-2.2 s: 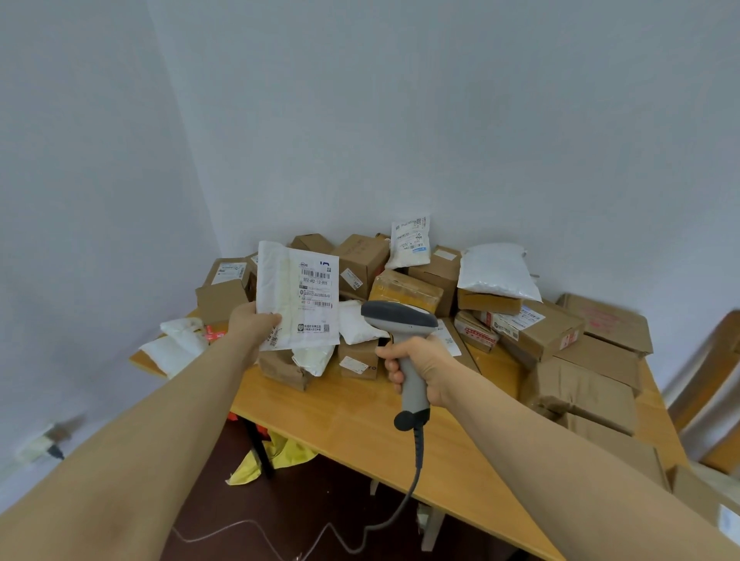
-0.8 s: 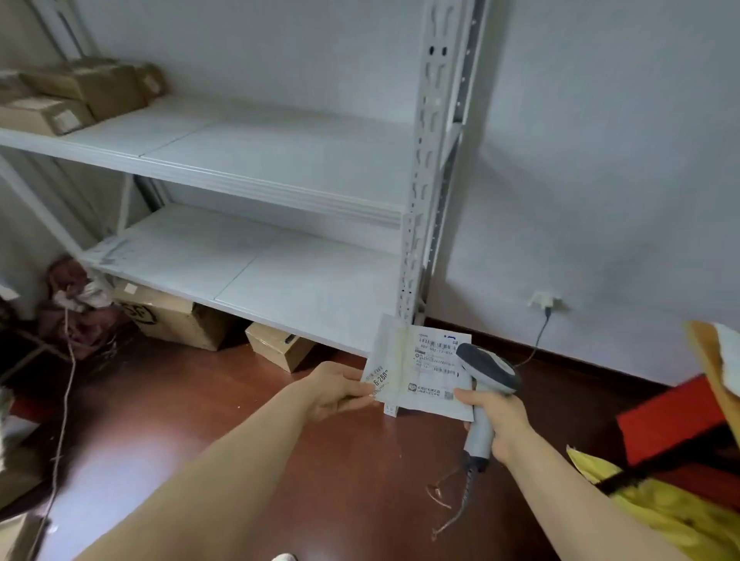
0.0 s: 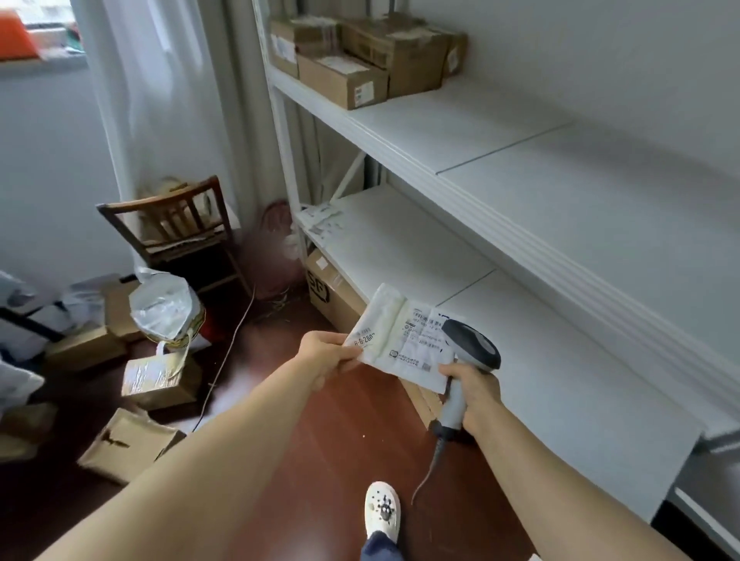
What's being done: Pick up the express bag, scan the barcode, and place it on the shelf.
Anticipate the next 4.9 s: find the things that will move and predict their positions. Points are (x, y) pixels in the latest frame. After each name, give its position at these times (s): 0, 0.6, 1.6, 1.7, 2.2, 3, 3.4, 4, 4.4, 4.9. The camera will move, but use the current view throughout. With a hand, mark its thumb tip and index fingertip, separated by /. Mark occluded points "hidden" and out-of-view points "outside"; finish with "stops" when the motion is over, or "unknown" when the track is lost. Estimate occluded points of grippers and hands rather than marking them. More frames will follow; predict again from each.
gray handheld barcode scanner: (465, 370) (387, 252) (363, 255) (362, 255) (370, 257) (474, 351) outside hidden hidden hidden
flat white express bag with yellowish strip: (402, 338) (353, 258) (347, 249) (347, 249) (348, 251) (348, 251) hidden hidden hidden hidden
left hand: (363, 353)/(361, 348) (299, 252)/(297, 244) (307, 258)/(307, 258) (307, 262)/(307, 261) (315, 246)/(315, 245) (440, 284)/(438, 283) outside unknown
right hand: (438, 373)/(444, 370) (366, 258)/(375, 256) (352, 257)/(357, 256) (351, 257)/(357, 256) (358, 258)/(363, 257) (446, 345)/(457, 346) outside unknown

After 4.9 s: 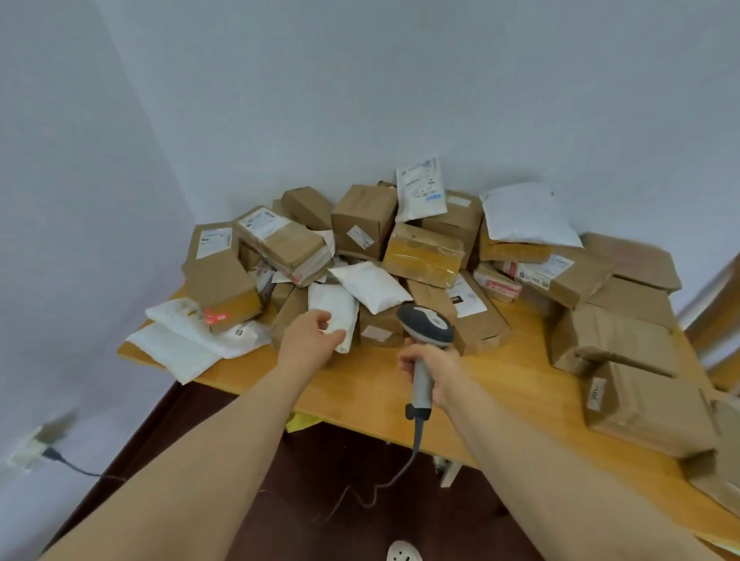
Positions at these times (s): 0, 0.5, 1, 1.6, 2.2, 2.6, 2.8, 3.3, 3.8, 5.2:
gray handheld barcode scanner: (424, 349) (437, 306) (430, 261) (411, 250) (407, 245) (413, 240) (409, 237) (369, 260) (367, 257) (318, 289)
white express bag marked 7009: (370, 285) (375, 279) (361, 240) (341, 244) (335, 230) (350, 246) (346, 248) (299, 221) (283, 221) (252, 291)
left hand: (343, 329)/(327, 312) (369, 296)/(391, 269) (334, 226)/(339, 234) (305, 219)/(313, 228) (319, 249)/(320, 236) (324, 236)/(329, 242) (319, 245)/(321, 246) (280, 232)/(278, 233) (266, 231)/(263, 233) (223, 319)/(227, 316)
right hand: (400, 361)/(404, 350) (414, 312)/(417, 305) (403, 252)/(406, 256) (382, 258)/(397, 251) (379, 244)/(387, 242) (383, 245)/(396, 240) (380, 242)/(393, 236) (342, 269)/(350, 269) (342, 275)/(349, 270) (285, 305)/(297, 296)

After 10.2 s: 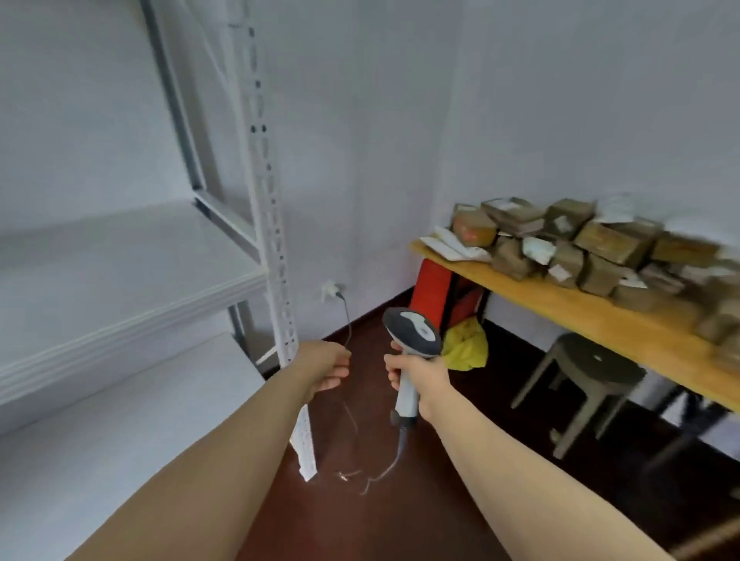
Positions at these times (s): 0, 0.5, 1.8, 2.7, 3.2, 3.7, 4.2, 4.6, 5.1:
gray handheld barcode scanner: (412, 355) (611, 328) (595, 255) (547, 206) (536, 198) (534, 197) (530, 194) (520, 195) (484, 221)
small white express bag with yellow tag: (538, 249) (538, 249) (546, 244) (524, 209) (512, 201) (479, 198) (471, 198) (465, 200) (473, 224)
left hand: (346, 354)/(348, 355) (517, 311)/(522, 303) (547, 262)/(536, 236) (523, 206)/(517, 212) (509, 207)/(503, 206) (477, 208)/(469, 204) (468, 210)/(460, 207) (461, 212)/(452, 210) (463, 238)/(458, 235)
right hand: (384, 367)/(389, 358) (585, 324)/(588, 320) (578, 254)/(581, 252) (531, 207)/(536, 204) (521, 201)/(525, 199) (520, 205)/(526, 201) (517, 203)/(523, 199) (507, 205)/(514, 200) (471, 226)/(472, 223)

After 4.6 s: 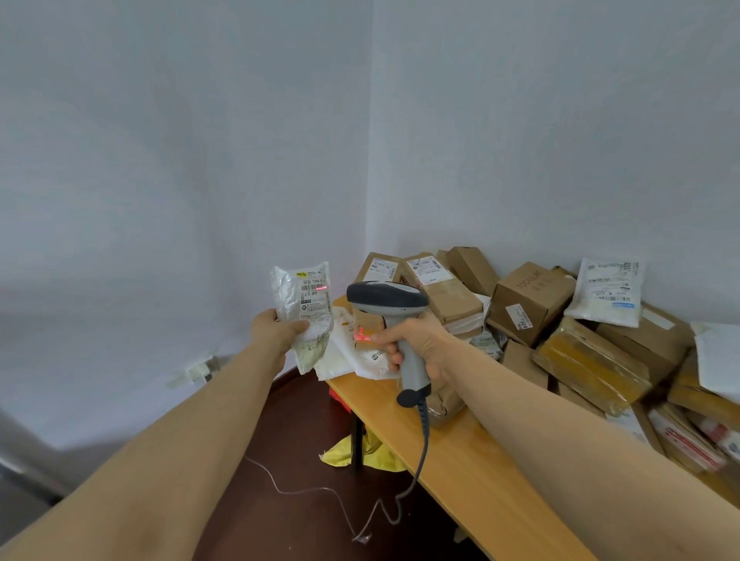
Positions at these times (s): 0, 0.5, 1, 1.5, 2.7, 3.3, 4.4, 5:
gray handheld barcode scanner: (398, 326) (328, 373) outside hidden hidden hidden hidden outside
small white express bag with yellow tag: (304, 315) (261, 427) outside hidden hidden hidden hidden hidden
left hand: (307, 329)/(298, 317) (272, 421)/(273, 401) outside unknown
right hand: (372, 345)/(382, 339) (295, 389)/(306, 375) outside unknown

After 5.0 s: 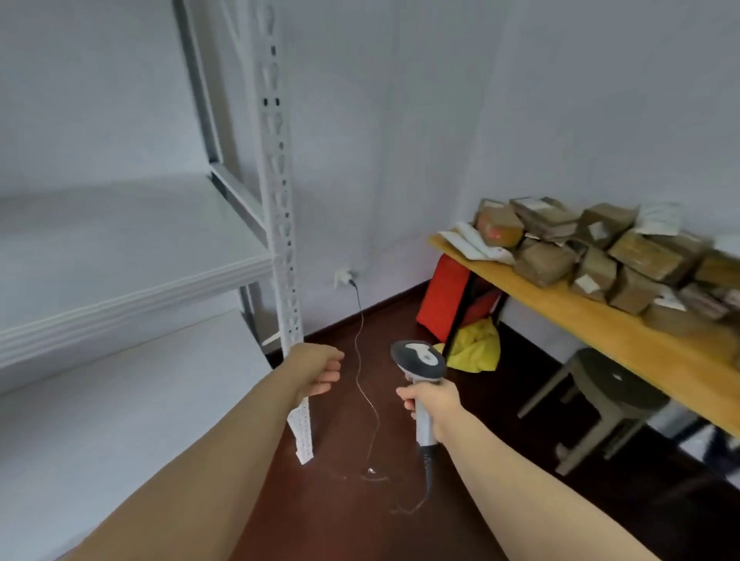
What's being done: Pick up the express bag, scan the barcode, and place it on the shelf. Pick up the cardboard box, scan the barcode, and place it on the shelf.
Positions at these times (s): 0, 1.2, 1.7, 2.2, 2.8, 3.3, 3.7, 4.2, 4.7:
gray handheld barcode scanner: (421, 384) (608, 250) (597, 223) (580, 223) (614, 220) (629, 219) (638, 225) (641, 215) (641, 200)
long taped cardboard box with white label: (543, 217) (543, 217) (543, 217) (545, 217) (568, 188) (569, 198) (587, 202) (579, 195) (562, 216)
left hand: (341, 356)/(341, 359) (547, 235)/(547, 235) (547, 216)/(546, 215) (553, 215)/(542, 222) (586, 191)/(563, 202) (581, 207)/(572, 208) (600, 196)/(589, 201) (587, 181)/(581, 187) (558, 192)/(554, 210)
right hand: (397, 398)/(404, 388) (590, 248)/(589, 250) (582, 221)/(584, 222) (567, 220)/(571, 223) (591, 224)/(599, 216) (606, 220)/(606, 219) (619, 226)/(615, 221) (624, 211)/(621, 210) (630, 189)/(620, 198)

